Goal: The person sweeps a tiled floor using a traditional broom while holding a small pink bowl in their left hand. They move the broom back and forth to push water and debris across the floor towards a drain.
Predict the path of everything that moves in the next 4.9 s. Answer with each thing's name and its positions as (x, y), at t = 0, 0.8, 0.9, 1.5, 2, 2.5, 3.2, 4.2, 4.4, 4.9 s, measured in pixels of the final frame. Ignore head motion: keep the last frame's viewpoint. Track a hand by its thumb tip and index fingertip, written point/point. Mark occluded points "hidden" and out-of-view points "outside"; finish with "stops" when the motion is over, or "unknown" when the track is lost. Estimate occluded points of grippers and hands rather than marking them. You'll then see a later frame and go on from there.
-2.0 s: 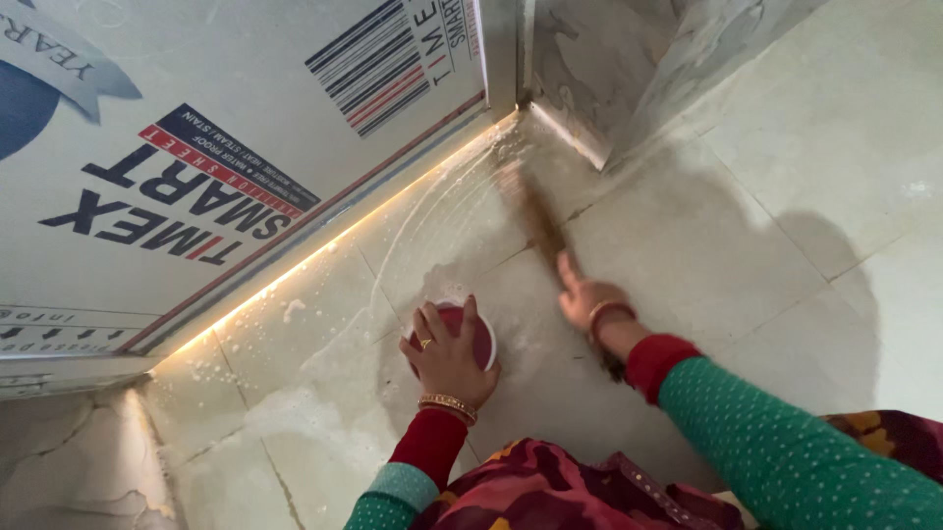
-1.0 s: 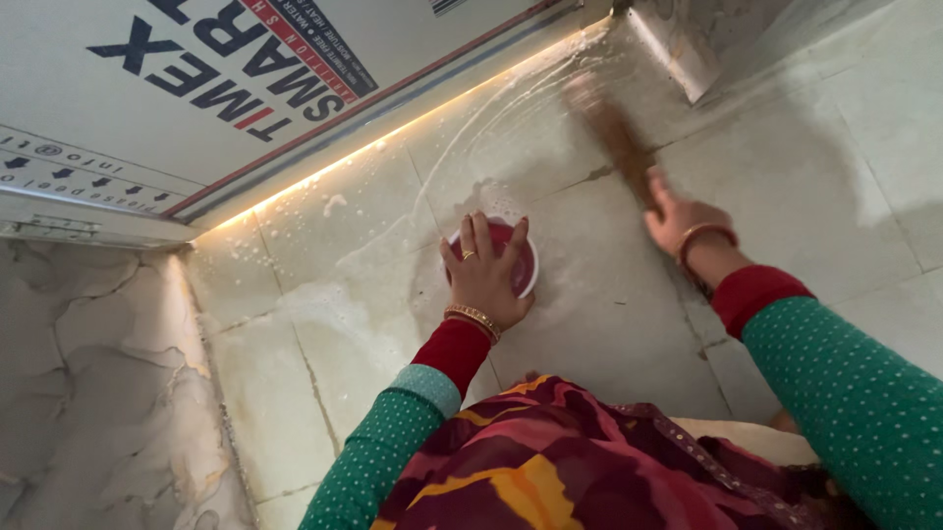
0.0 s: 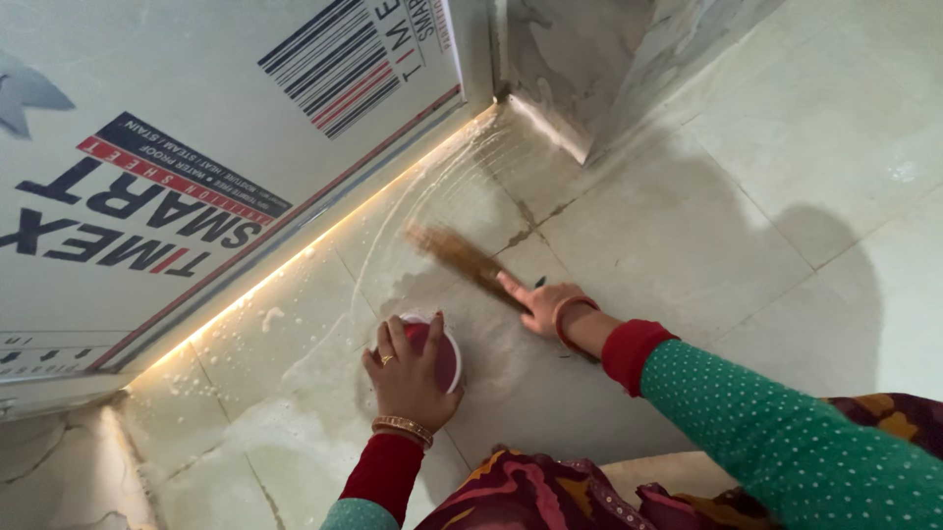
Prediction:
brown stick broom: (498, 283) (548, 270) (591, 236) (580, 210) (527, 219) (443, 306) (468, 322) (580, 246) (507, 284) (549, 229)
small pink bowl with white rim: (418, 359) (412, 365) (411, 365) (409, 368) (408, 368) (406, 371) (393, 386) (373, 431) stops
left hand: (458, 386)/(439, 309) (453, 395)/(427, 318) (452, 394)/(426, 318) (453, 394)/(425, 318) (451, 394)/(424, 317) (451, 397)/(422, 325) (440, 414)/(405, 338) (427, 440)/(375, 380) (425, 434)/(374, 379) (427, 431)/(375, 377)
right hand: (530, 313)/(509, 266) (571, 305)/(557, 258) (591, 270)/(598, 228) (587, 247)/(583, 204) (549, 250)/(531, 209) (485, 333)/(459, 291) (506, 353)/(480, 310) (578, 279)/(589, 234) (512, 316)/(513, 269) (549, 261)/(557, 212)

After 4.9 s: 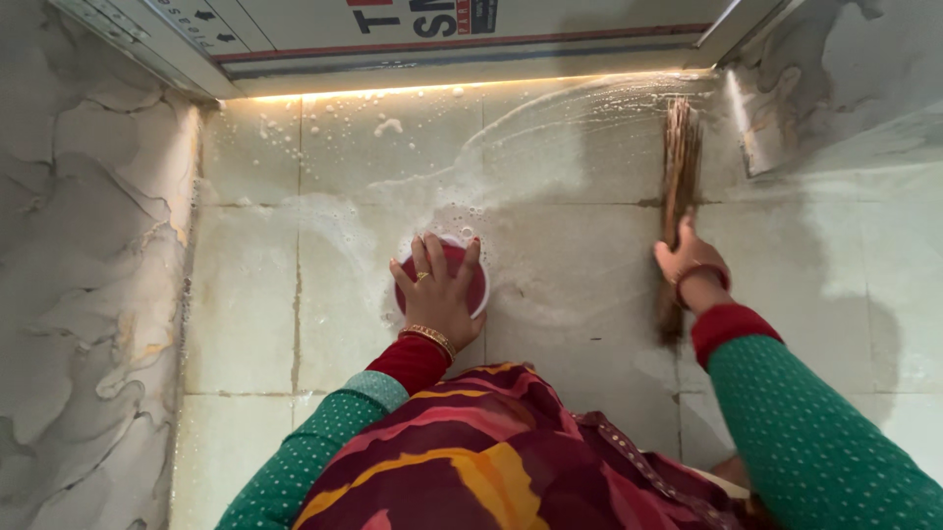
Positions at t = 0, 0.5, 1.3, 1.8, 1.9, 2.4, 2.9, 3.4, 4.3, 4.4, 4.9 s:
brown stick broom: (676, 218) (582, 228) (657, 209) (512, 230) (572, 214) (538, 249) (621, 250) (691, 231) (574, 265) (581, 277) (566, 253)
right hand: (657, 244)/(692, 208) (592, 271)/(595, 218) (642, 226)/(673, 184) (538, 267)/(527, 216) (576, 244)/(588, 205) (556, 294)/(555, 244) (603, 276)/(634, 240) (673, 251)/(709, 225) (592, 300)/(590, 256) (616, 305)/(604, 263) (578, 295)/(582, 249)

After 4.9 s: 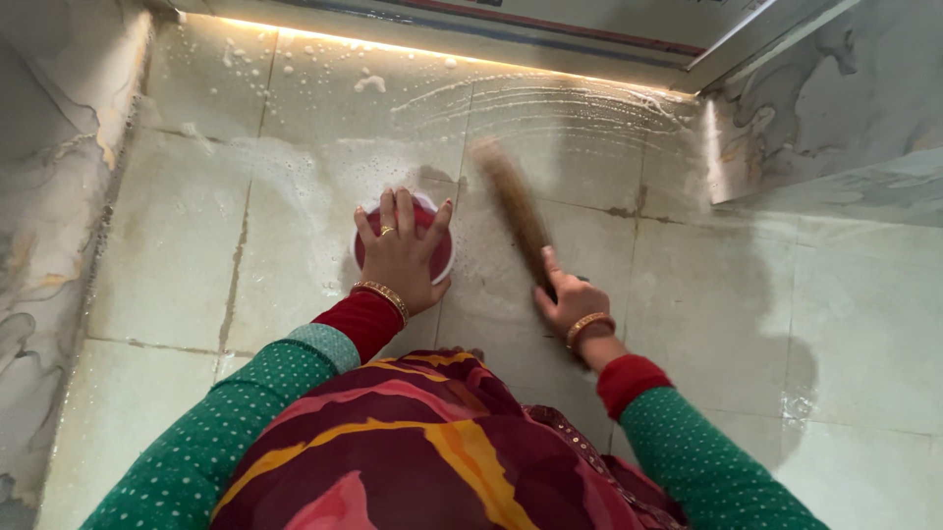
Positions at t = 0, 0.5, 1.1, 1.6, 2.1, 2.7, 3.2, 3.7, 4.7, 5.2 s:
brown stick broom: (532, 247) (585, 250) (581, 243) (617, 242) (578, 241) (541, 247) (509, 254) (572, 241) (603, 241) (549, 241)
small pink bowl with white rim: (402, 243) (404, 227) stops
right hand: (537, 291)/(548, 246) (568, 275)/(599, 247) (560, 270)/(594, 239) (589, 268)/(625, 245) (581, 283)/(596, 243) (555, 287)/(564, 242) (526, 296)/(531, 248) (555, 277)/(587, 239) (583, 269)/(618, 241) (563, 286)/(572, 238)

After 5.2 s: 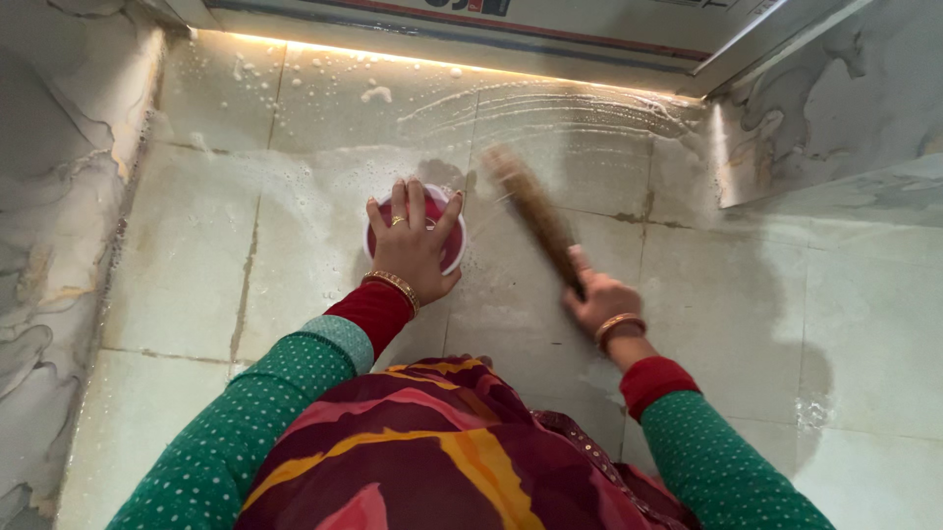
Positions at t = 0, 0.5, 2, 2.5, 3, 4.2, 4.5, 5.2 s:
brown stick broom: (556, 246) (511, 257) (565, 239) (530, 253) (526, 247) (529, 226) (608, 221) (627, 227)
right hand: (570, 290)/(579, 242) (528, 303)/(536, 254) (572, 286)/(588, 240) (553, 293)/(558, 245) (548, 294)/(553, 244) (535, 270)/(546, 220) (594, 249)/(626, 214) (601, 259)/(637, 229)

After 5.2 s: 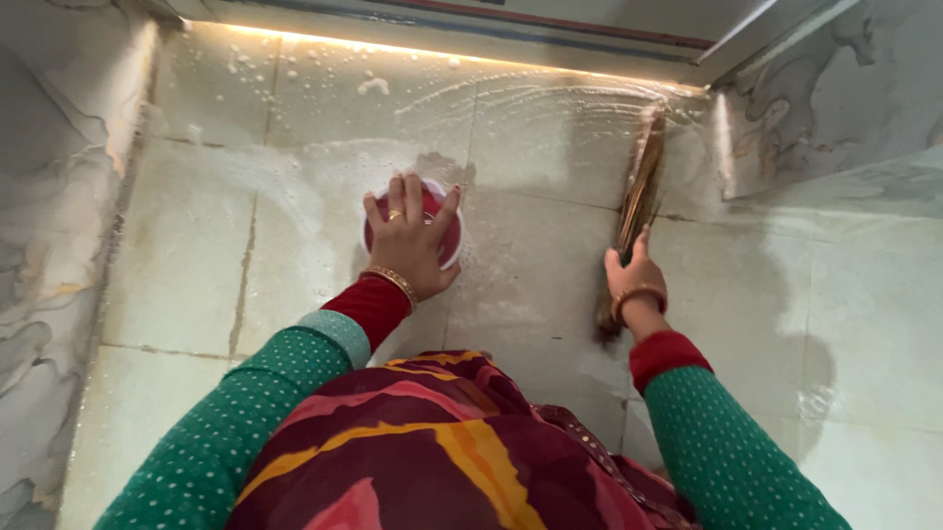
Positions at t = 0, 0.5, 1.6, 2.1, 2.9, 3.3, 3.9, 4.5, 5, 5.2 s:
brown stick broom: (631, 221) (591, 215) (531, 232) (573, 227) (528, 235) (587, 223) (590, 223) (597, 229) (632, 223) (578, 226)
right hand: (604, 253)/(641, 223) (593, 257)/(613, 212) (553, 279)/(556, 228) (562, 266)/(589, 221) (554, 279)/(554, 228) (571, 261)/(602, 219) (575, 258)/(606, 219) (575, 260)/(610, 221) (607, 252)/(645, 221) (565, 265)/(594, 223)

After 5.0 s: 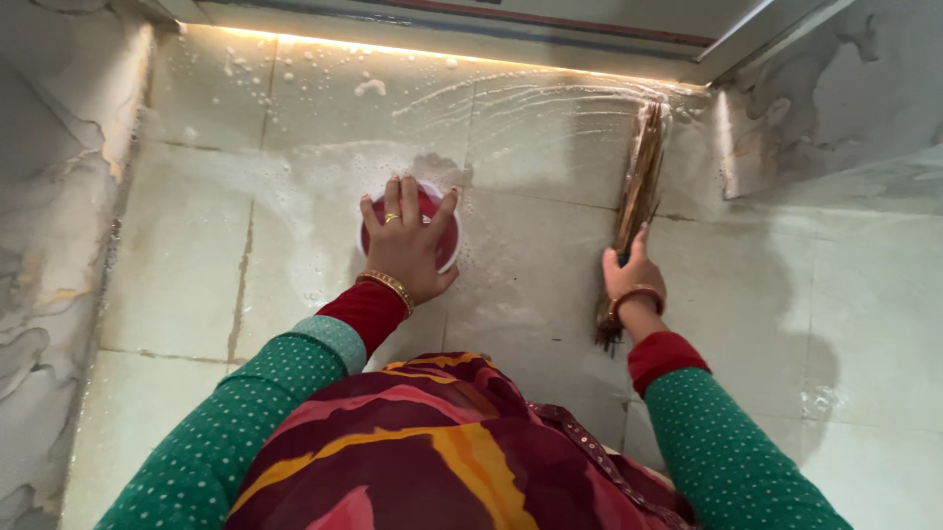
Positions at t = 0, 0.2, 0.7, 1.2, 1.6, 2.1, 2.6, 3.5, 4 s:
brown stick broom: (631, 224) (576, 227) (625, 222) (553, 225) (587, 226) (623, 223) (578, 224) (632, 222) (571, 226)
right hand: (605, 253)/(644, 222) (564, 267)/(592, 223) (602, 248)/(644, 218) (561, 269)/(574, 221) (572, 260)/(604, 221) (602, 253)/(643, 220) (578, 264)/(598, 221) (609, 251)/(649, 221) (568, 263)/(592, 220)

